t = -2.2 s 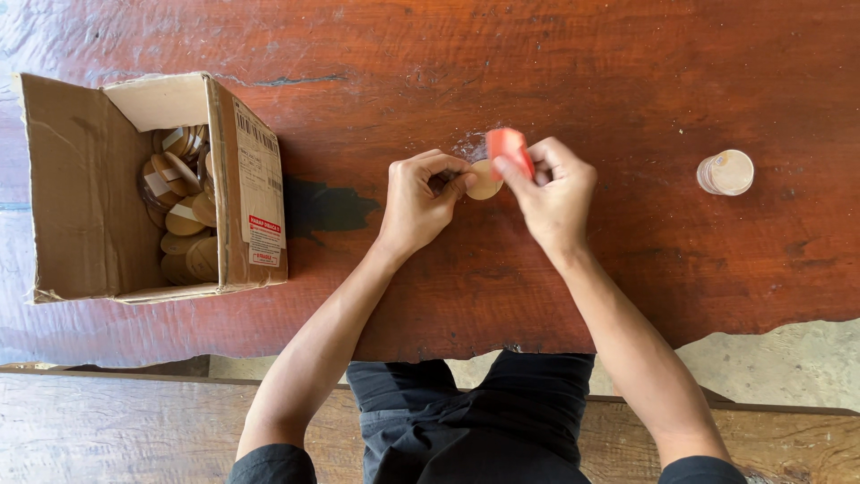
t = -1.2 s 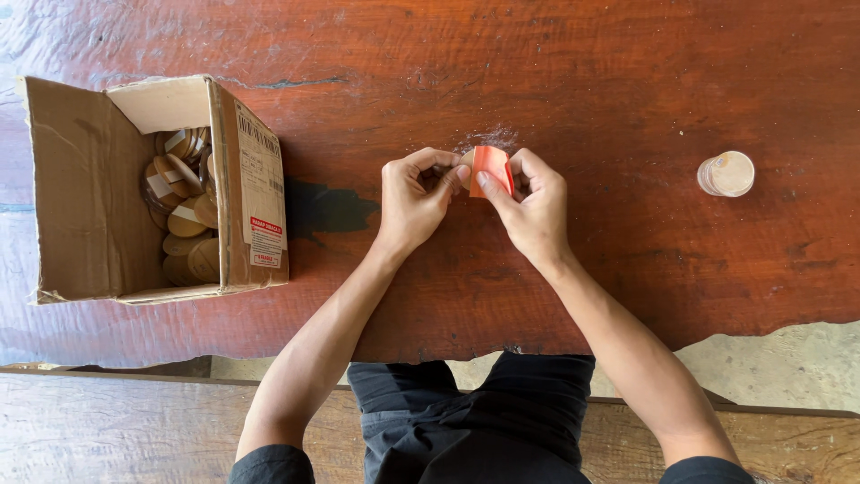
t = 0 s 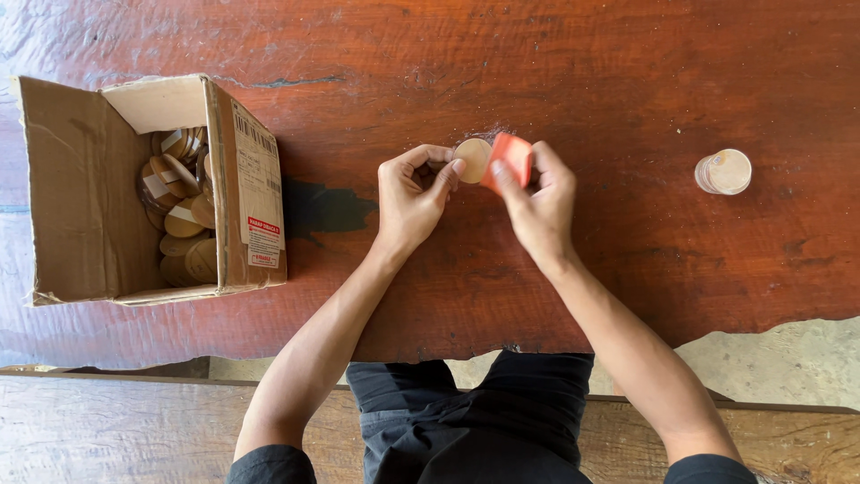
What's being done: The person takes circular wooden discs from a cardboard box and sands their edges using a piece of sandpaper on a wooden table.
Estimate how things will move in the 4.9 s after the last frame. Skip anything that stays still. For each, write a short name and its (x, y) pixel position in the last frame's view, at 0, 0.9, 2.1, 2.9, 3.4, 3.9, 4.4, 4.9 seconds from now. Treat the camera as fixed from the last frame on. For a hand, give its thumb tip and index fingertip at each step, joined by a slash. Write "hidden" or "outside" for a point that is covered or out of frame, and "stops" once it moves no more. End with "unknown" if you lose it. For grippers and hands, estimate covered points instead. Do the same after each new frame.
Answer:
folded orange sandpaper: (509, 160) (502, 168) (521, 154) (522, 144) (522, 145) (508, 152) (514, 152) (515, 155)
round wooden disc: (473, 160) (476, 161) (474, 155) (748, 161) hidden hidden hidden (738, 179)
left hand: (462, 160)/(462, 163) (466, 161)/(466, 165) (460, 156)/(458, 158) (733, 156)/(730, 163) (747, 211)/(752, 176) (732, 165)/(734, 160) (723, 198)/(736, 198) (635, 148)/(657, 128)
right hand: (499, 161)/(512, 175) (493, 169)/(503, 182) (507, 158)/(515, 172) (514, 147)/(529, 171) (517, 149)/(530, 174) (501, 154)/(525, 185) (509, 154)/(529, 186) (534, 147)/(523, 163)

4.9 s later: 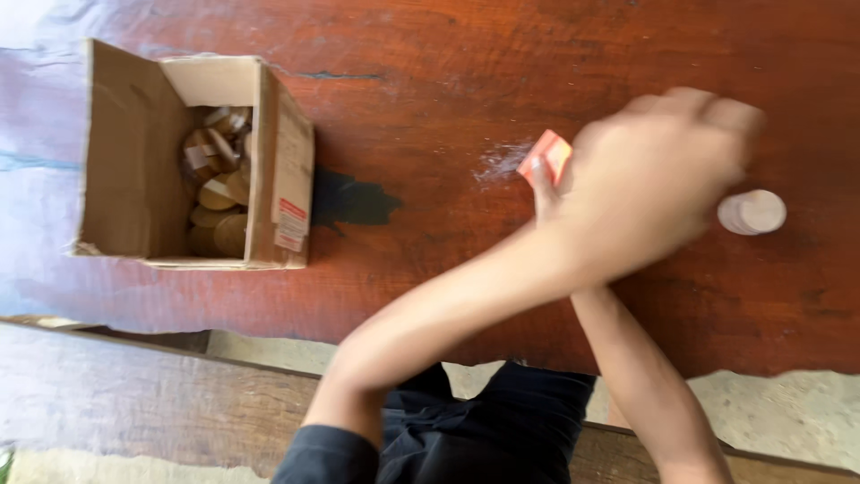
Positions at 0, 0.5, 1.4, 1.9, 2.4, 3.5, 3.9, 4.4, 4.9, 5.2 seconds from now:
folded orange sandpaper: (546, 157) (547, 155) (547, 154) (565, 155) (532, 178) (548, 171) (549, 168) (546, 169) (539, 172) (551, 166)
round wooden disc: hidden hidden (187, 82) (503, 157) (508, 165) stops
left hand: (669, 159)/(695, 141) (224, 154)/(239, 144) (180, 91)/(193, 102) (500, 160)/(499, 161) (502, 169)/(497, 168) stops
right hand: (565, 152)/(553, 165) (542, 155)/(557, 187) (543, 156)/(556, 187) (561, 155)/(559, 170) (525, 176)/(531, 196) (538, 172)/(538, 188) (538, 169)/(536, 185) (535, 171)/(535, 188) (530, 173)/(532, 194) (538, 169)/(538, 187)

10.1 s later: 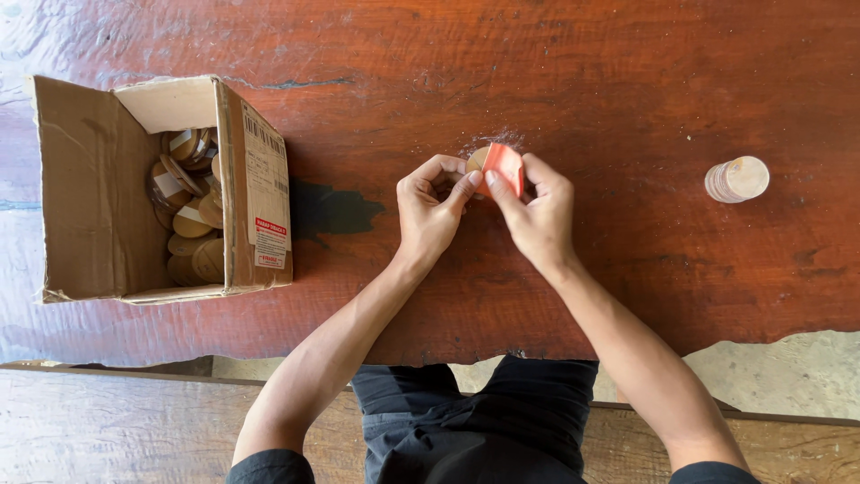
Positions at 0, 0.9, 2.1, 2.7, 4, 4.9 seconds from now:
folded orange sandpaper: (503, 168) (508, 161) (505, 162) (530, 148) (512, 156) (499, 165)
right hand: (491, 171)/(506, 187) (500, 165)/(512, 182) (497, 166)/(513, 179) (514, 155)/(530, 169) (500, 160)/(518, 173) (493, 166)/(509, 176)

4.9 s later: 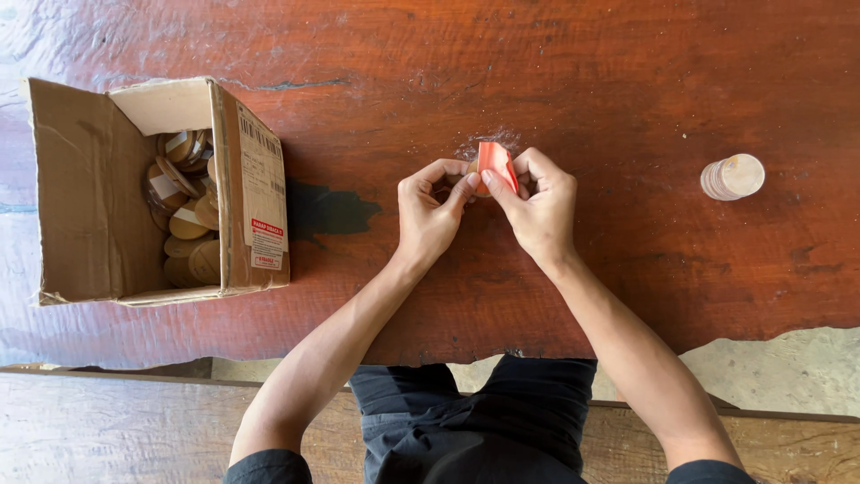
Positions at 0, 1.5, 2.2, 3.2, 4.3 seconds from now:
folded orange sandpaper: (496, 165) (513, 156) (516, 153) (490, 167) (493, 165)
round wooden disc: (478, 175) (489, 182) (491, 183) (489, 191) (491, 192)

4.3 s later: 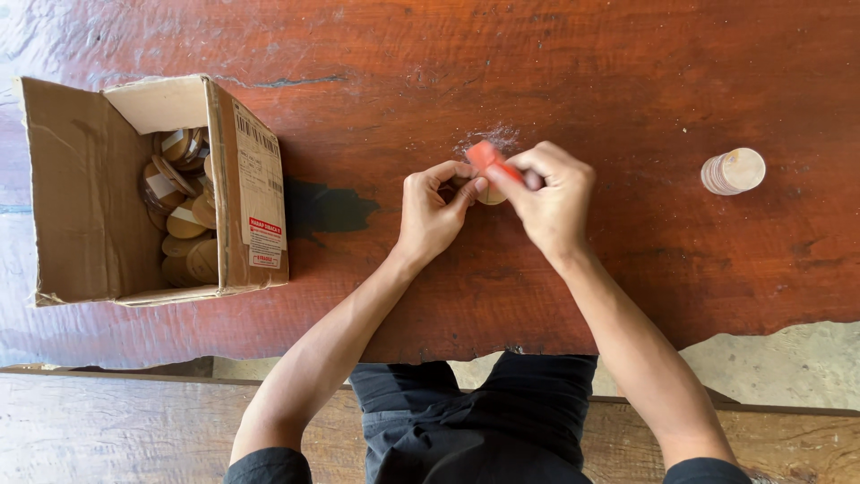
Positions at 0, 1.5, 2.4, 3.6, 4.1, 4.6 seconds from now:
folded orange sandpaper: (492, 161) (516, 151) (503, 166) (502, 167) (490, 175) (488, 173)
round wooden disc: (490, 188) (485, 172) (477, 166) (476, 159) stops
left hand: (485, 176)/(483, 180) (476, 168)/(475, 171) (472, 165)/(471, 168) (470, 164)/(465, 165) stops
right hand: (490, 166)/(505, 171) (509, 155)/(521, 165) (500, 166)/(509, 175) (492, 171)/(498, 184) (483, 178)/(490, 193) (480, 179)/(487, 195)

